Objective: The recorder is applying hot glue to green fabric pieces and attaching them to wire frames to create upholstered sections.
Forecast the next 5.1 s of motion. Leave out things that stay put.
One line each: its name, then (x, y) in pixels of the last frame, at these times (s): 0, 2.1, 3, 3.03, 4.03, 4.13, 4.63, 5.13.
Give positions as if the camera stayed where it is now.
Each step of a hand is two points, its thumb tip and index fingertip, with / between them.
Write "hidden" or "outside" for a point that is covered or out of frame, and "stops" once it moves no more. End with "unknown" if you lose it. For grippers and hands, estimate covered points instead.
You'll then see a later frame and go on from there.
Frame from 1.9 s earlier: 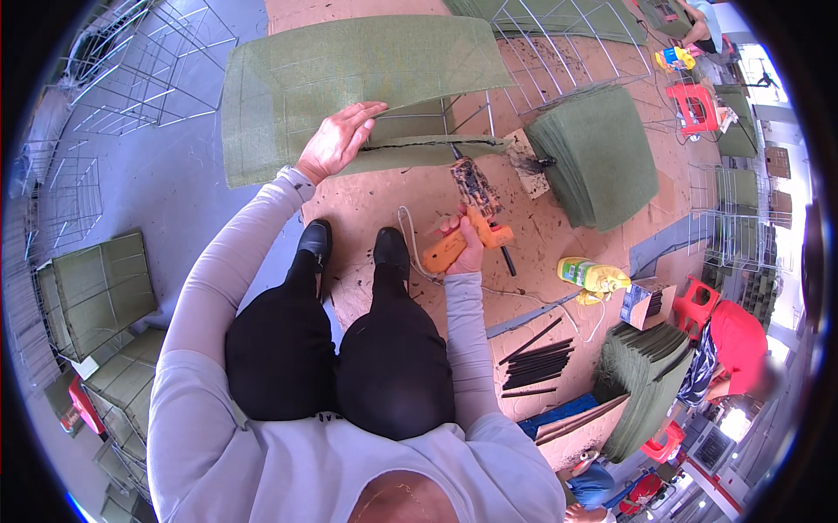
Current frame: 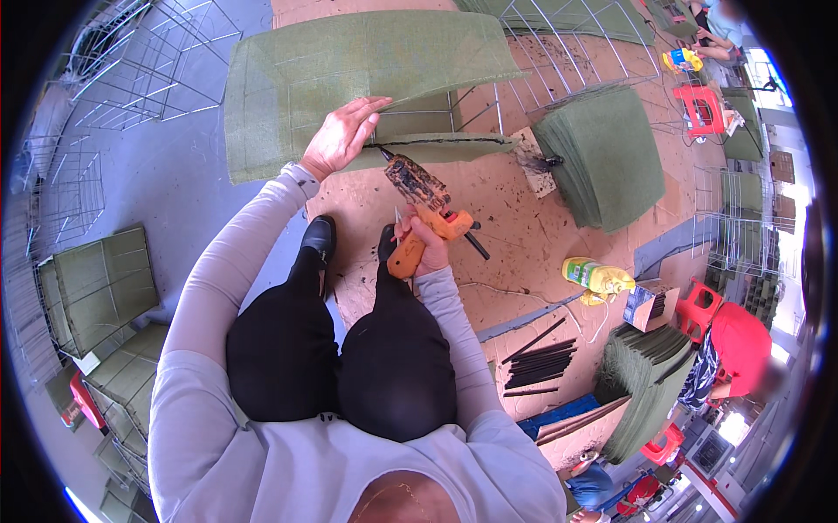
orange hot glue gun: (429, 212) (472, 216) (481, 218) (481, 218) (510, 223) (503, 221) (477, 215) (480, 217)
right hand: (415, 221)/(407, 208) (463, 218)/(457, 205) (468, 219)/(463, 206) (469, 219)/(464, 206) (500, 219)/(493, 206) (492, 218)/(485, 206) (463, 219)/(457, 206) (469, 218)/(463, 205)

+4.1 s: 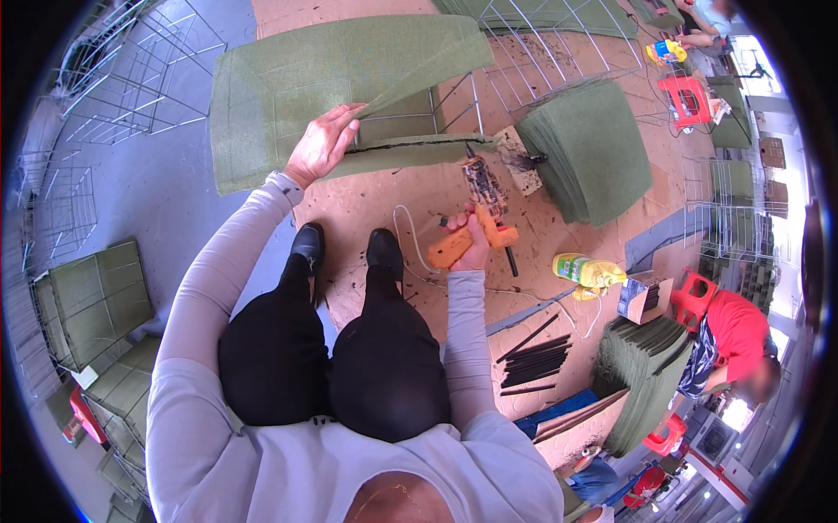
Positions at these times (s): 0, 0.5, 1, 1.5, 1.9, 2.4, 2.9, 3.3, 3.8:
orange hot glue gun: (482, 218) (451, 211) (441, 214) (458, 214) (470, 222) (502, 227) (515, 230) (513, 251) (513, 251)
green fabric-covered wire frame: (340, 89) (338, 88) (336, 87) (342, 88) (345, 86) (341, 87) (355, 88) (359, 85) (349, 86)
right hand: (475, 217)/(469, 205) (447, 219)/(441, 207) (453, 218)/(447, 206) (447, 220)/(441, 207) (447, 221)/(440, 208) (495, 228)/(484, 219) (503, 233)/(491, 226) (506, 243)/(502, 257) (505, 72)/(492, 103)

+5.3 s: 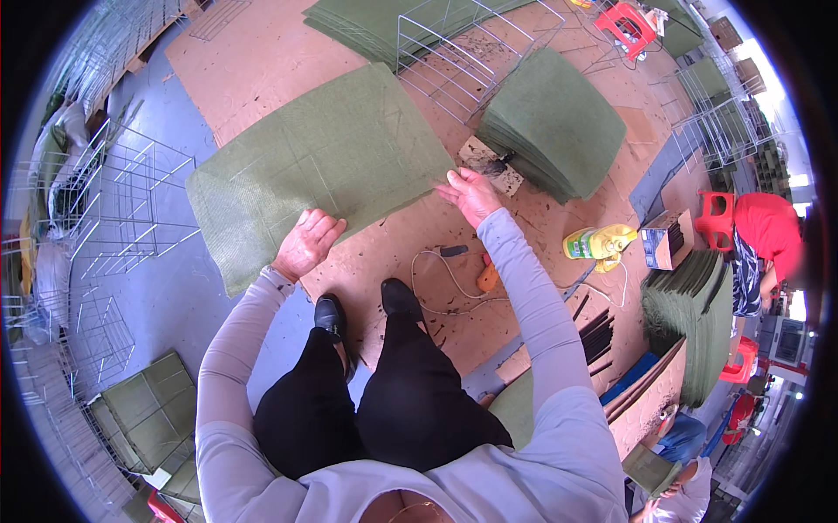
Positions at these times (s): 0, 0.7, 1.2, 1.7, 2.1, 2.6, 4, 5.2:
left hand: (329, 243)/(342, 223) (331, 248)/(344, 226) (332, 251)/(345, 225) (333, 249)/(346, 223) (333, 247)/(344, 223) (331, 246)/(341, 221) (332, 246)/(336, 227) (334, 251)/(321, 223)
right hand: (449, 171)/(440, 169) (450, 175)/(439, 173) (449, 176)/(440, 175) (444, 176)/(439, 177) (439, 173)/(437, 176) (433, 174)/(435, 173) (396, 215)/(393, 214) (348, 219)/(349, 216)

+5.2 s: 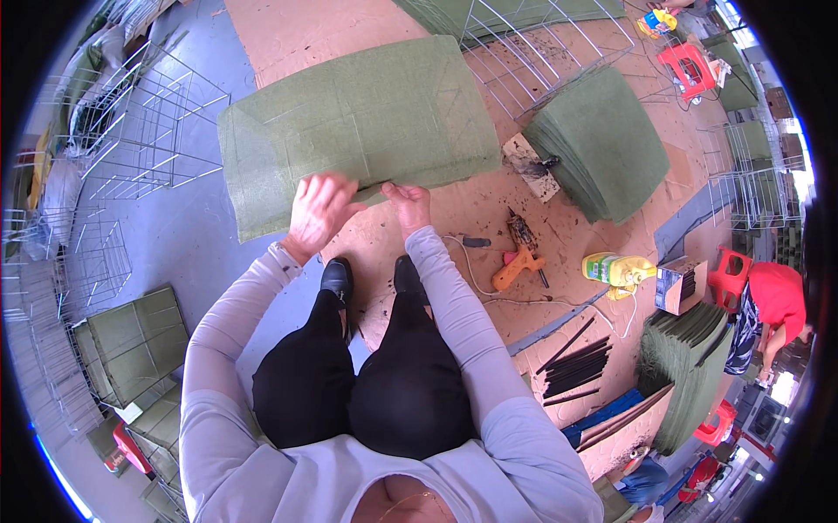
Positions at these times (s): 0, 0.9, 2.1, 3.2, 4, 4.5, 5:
left hand: (362, 215)/(356, 184) (363, 195)/(351, 146) unknown
right hand: (382, 186)/(383, 183) (376, 188)/(377, 189) (398, 180)/(399, 178) (399, 183)/(400, 179) (399, 182)/(398, 180) (417, 178)/(417, 172) (417, 175)/(416, 172)

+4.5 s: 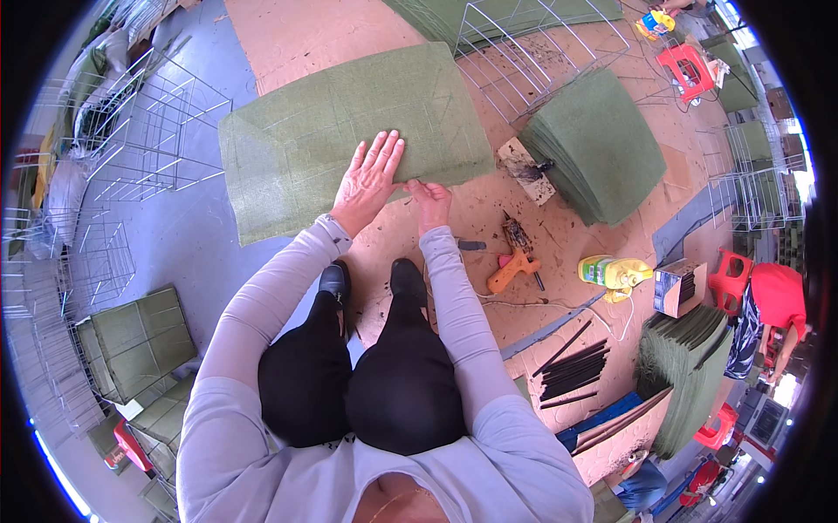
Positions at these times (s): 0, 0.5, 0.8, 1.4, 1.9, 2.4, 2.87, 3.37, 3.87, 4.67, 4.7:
left hand: (400, 186)/(400, 141) (405, 185)/(399, 139) (401, 185)/(399, 142) (419, 180)/(408, 131) unknown
right hand: (408, 182)/(408, 177) (408, 180)/(407, 176) (408, 184)/(407, 179) (405, 179)/(404, 174) (428, 178)/(429, 173) (429, 175)/(428, 173) (422, 182)/(423, 176) (423, 175)/(420, 176) (443, 171)/(444, 177) (445, 173)/(445, 176) (450, 174)/(449, 176)

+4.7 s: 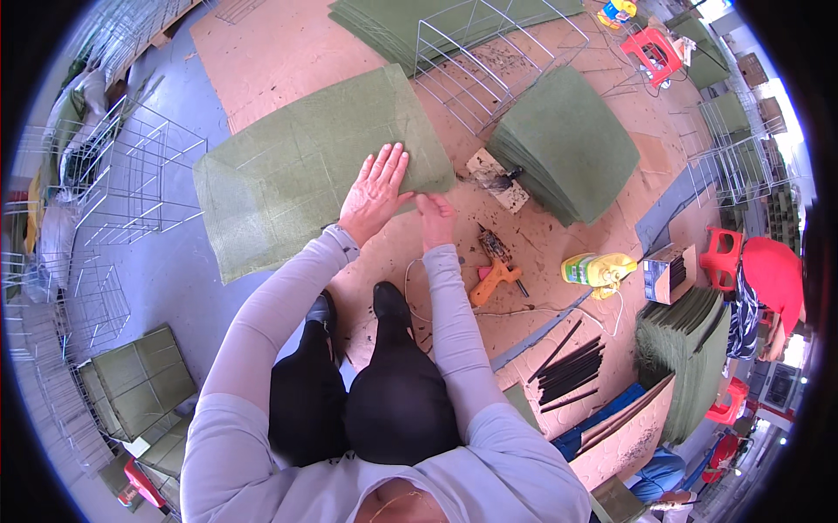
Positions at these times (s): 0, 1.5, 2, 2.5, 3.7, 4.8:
right hand: (421, 194)/(420, 196) (445, 186)/(446, 186) (443, 183)/(444, 185) (412, 178)/(426, 140) (371, 209)/(357, 164) (361, 211)/(347, 166)

